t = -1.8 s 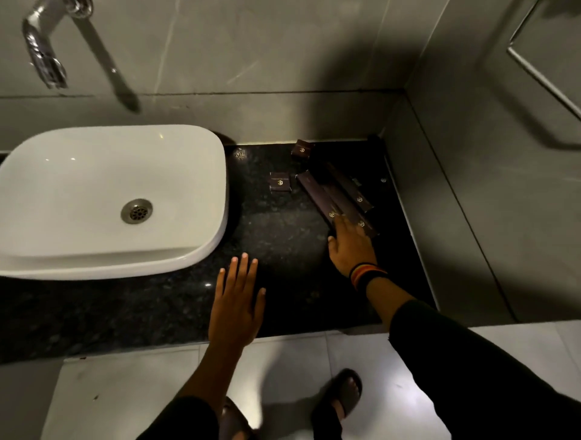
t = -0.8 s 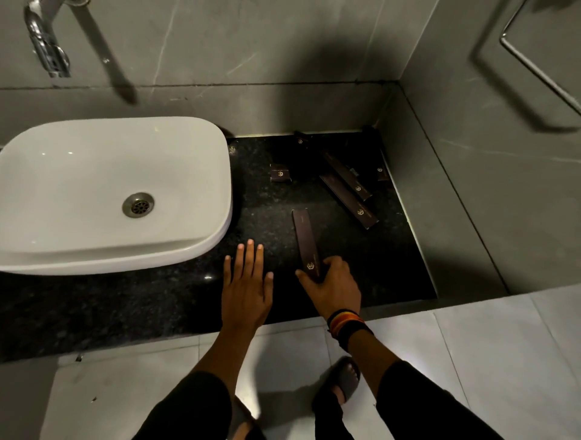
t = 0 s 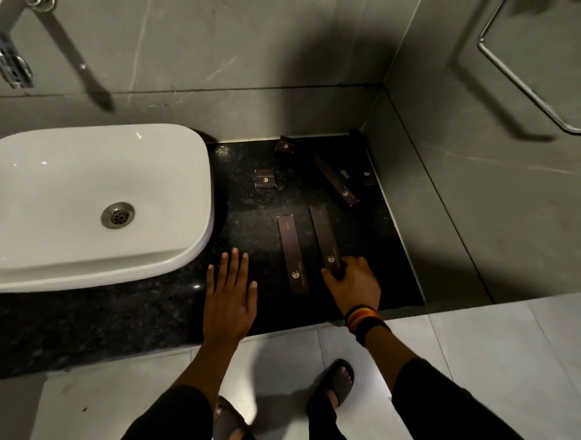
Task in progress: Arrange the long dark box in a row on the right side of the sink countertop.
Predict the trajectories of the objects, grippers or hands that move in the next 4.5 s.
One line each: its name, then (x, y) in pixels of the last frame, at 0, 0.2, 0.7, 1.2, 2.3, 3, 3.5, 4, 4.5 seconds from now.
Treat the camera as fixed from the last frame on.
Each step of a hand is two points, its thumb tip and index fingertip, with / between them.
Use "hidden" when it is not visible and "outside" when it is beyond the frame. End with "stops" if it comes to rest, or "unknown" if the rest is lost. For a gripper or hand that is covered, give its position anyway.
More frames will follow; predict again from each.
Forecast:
long dark brown box: (325, 239) (321, 251) stops
slim long dark brown box: (336, 181) (336, 181) (336, 181) (342, 201) (351, 244) stops
slim long dark box: (362, 160) (362, 160) (362, 160) (362, 160) (362, 160) (363, 156) (371, 218) (372, 239) hidden
left hand: (251, 283)/(242, 257) (251, 283)/(242, 257) (252, 283)/(245, 257) (251, 283)/(244, 256) (259, 278)/(252, 252) stops
right hand: (323, 271)/(337, 269) (317, 282)/(333, 279) (345, 228)/(361, 217) (345, 233)/(355, 231) (361, 195)/(372, 175) (362, 182)/(376, 174) (368, 254)/(377, 250) (371, 275)/(384, 267) (314, 194)/(318, 181)

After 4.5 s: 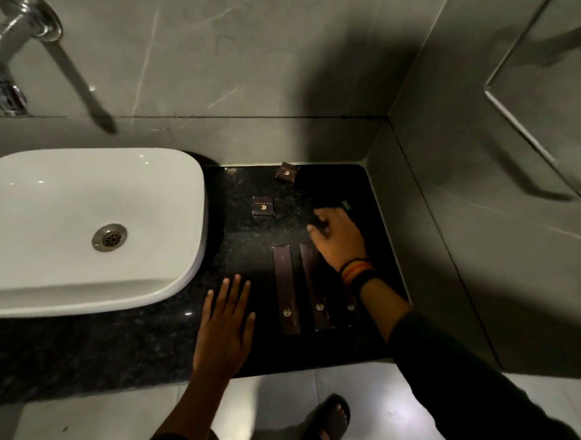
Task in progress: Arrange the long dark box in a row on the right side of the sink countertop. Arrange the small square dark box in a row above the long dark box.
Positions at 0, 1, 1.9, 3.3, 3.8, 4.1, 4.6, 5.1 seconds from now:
small square dark box: (263, 207) (280, 228) stops
small square dark box: (288, 172) (288, 172) (288, 172) (306, 210) (306, 217) (309, 227) stops
right hand: (311, 228)/(317, 215) (297, 238)/(273, 215) (285, 240)/(282, 214) (298, 210)/(321, 211) (320, 223)/(301, 205) (316, 239)/(312, 215) (286, 243)/(280, 215) (305, 238)/(298, 207)

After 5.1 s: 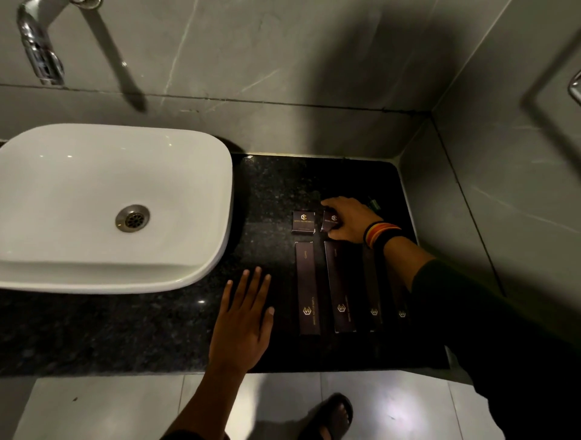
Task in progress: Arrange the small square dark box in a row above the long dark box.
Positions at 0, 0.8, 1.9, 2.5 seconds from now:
small dark bottle: (375, 205) (373, 200) (363, 223) hidden
right hand: (330, 235)/(324, 202) (367, 208)/(372, 197) (361, 193)/(366, 184) (348, 175)/(342, 170)

